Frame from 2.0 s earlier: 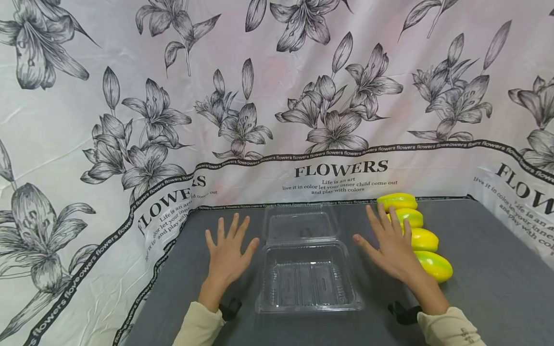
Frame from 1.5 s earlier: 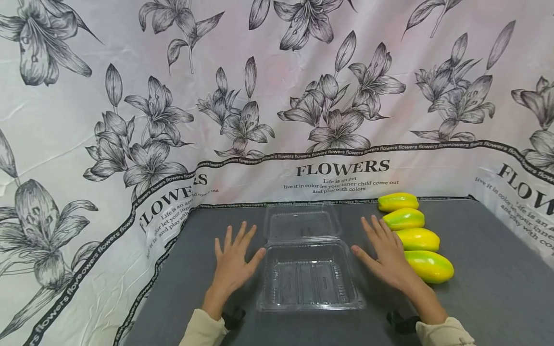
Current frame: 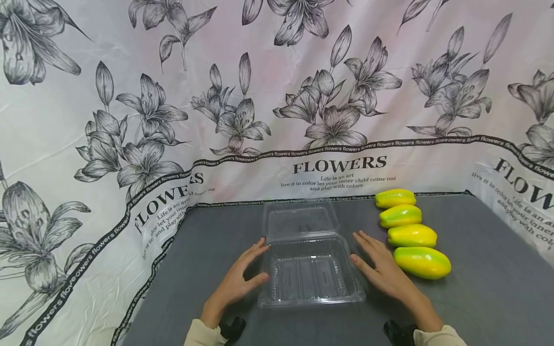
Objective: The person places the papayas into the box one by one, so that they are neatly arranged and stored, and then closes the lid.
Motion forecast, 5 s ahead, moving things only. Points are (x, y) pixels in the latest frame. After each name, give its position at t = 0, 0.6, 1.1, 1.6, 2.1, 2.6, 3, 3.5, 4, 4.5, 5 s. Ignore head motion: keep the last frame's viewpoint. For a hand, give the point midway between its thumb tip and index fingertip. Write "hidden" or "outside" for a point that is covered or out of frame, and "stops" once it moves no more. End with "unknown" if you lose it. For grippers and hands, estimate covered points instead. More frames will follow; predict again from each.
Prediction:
yellow-green papaya: (422, 262) (422, 262) (422, 262) (422, 262) (422, 262) (418, 258) (417, 258) (415, 258) (407, 251) (393, 247) (381, 245)
right hand: (355, 244) (356, 243) (368, 241) (399, 242) (417, 251) (419, 254) (416, 256) (414, 255) (406, 248) (394, 246) (383, 245)

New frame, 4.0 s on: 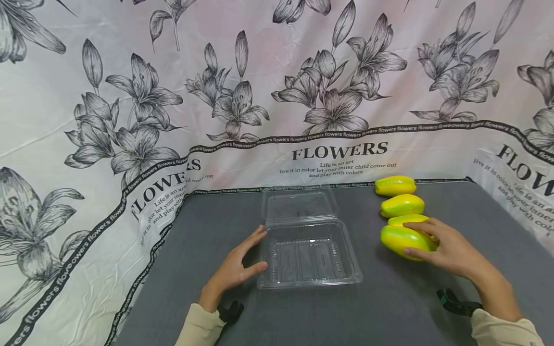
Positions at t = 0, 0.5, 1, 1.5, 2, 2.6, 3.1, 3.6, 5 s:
yellow-green papaya: (409, 241) (395, 237) (383, 235) (375, 235) (361, 233) (337, 228) (319, 230) (307, 232) (286, 239)
right hand: (405, 237) (394, 234) (382, 233) (376, 231) (364, 230) (342, 227) (323, 229) (311, 232) (289, 236)

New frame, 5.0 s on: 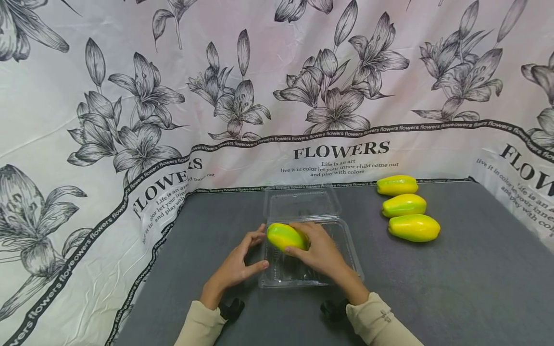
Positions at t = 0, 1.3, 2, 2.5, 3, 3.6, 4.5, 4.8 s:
right hand: (290, 236) (290, 236) (292, 238) (310, 236) (324, 237) (342, 234) (384, 223) (397, 221)

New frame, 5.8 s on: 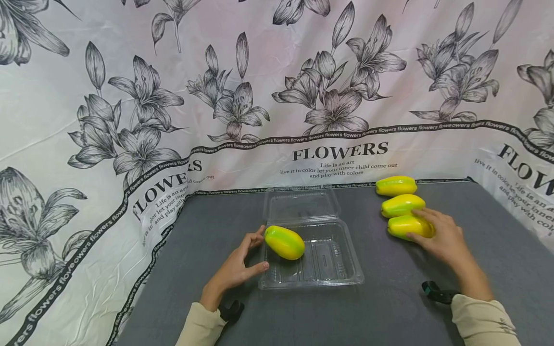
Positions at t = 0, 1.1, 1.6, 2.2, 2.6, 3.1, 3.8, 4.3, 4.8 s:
yellow-green papaya: (411, 227) (407, 228) (403, 226) (395, 223) (382, 222) (369, 224) (356, 228) (348, 231) (329, 240)
right hand: (411, 222) (405, 224) (401, 223) (393, 222) (382, 222) (368, 223) (357, 227) (349, 229) (332, 238)

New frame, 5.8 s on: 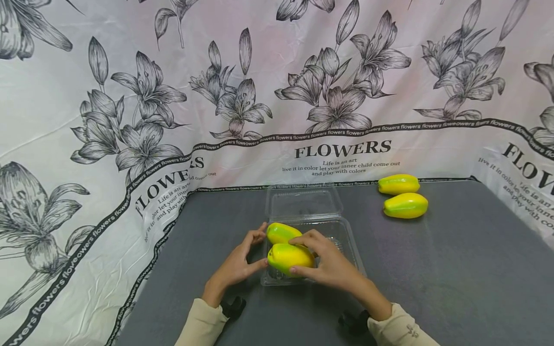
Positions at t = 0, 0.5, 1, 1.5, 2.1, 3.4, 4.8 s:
right hand: (293, 256) (292, 258) (292, 260) (293, 260) (295, 260) (324, 233) (378, 220)

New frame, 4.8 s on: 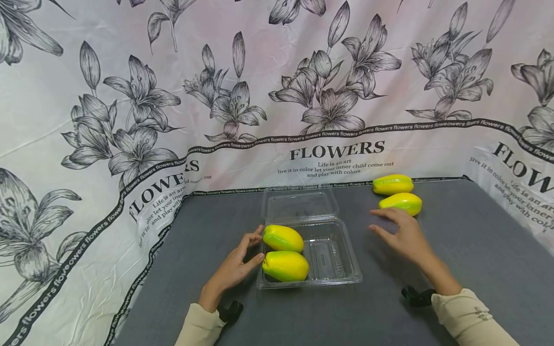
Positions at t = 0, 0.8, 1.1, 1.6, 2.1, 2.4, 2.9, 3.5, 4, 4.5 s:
yellow-green papaya: (401, 204) (401, 204) (398, 207) (398, 205) (397, 204) (399, 204) (399, 203) (395, 204) (388, 207) (379, 208)
right hand: (373, 220) (397, 209) (398, 206) (396, 203) (397, 202) (399, 202) (401, 202) (396, 203) (389, 206) (380, 208)

